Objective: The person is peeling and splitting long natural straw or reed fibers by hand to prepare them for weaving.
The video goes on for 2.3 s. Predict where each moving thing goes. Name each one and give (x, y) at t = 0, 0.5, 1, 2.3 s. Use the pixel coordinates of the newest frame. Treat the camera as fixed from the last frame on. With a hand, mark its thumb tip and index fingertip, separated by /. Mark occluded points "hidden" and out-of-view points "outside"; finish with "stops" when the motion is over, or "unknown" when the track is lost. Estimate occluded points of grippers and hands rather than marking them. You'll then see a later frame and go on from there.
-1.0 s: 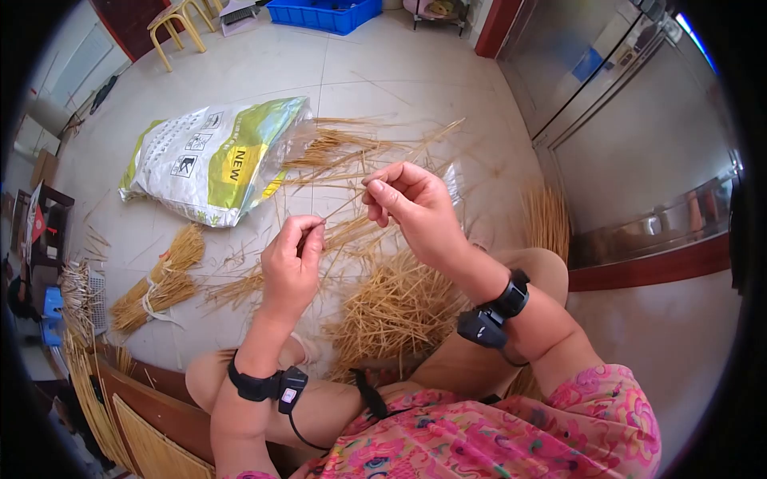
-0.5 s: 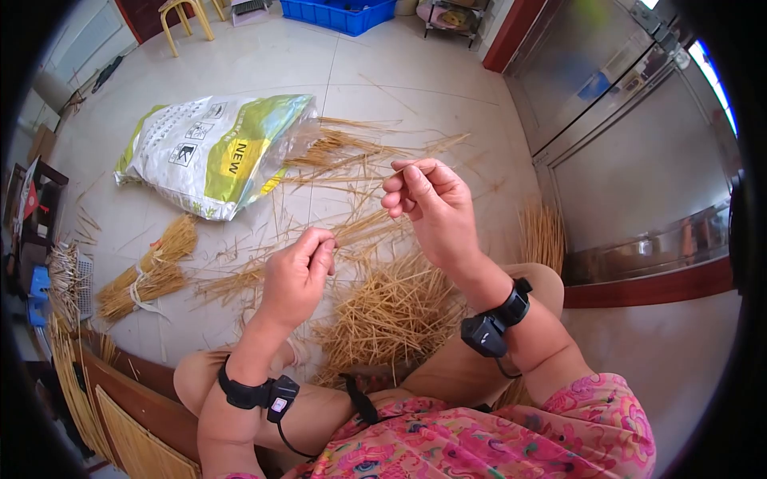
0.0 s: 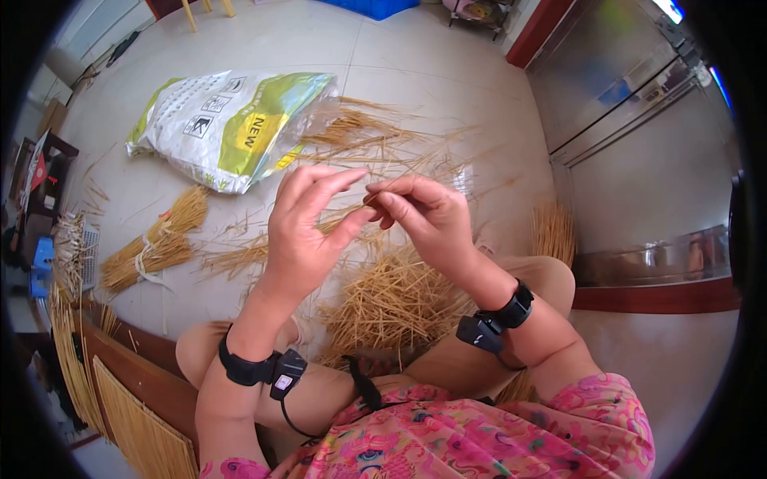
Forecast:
long thin straw stalk: (363, 206) (335, 184) (222, 128) (350, 199)
left hand: (364, 208)/(361, 177) (318, 163)/(315, 165) (117, 94)/(131, 78) (331, 201)/(329, 195)
right hand: (385, 196)/(373, 192) (355, 192)/(347, 198) (375, 177)/(370, 185) (372, 202)/(371, 199)

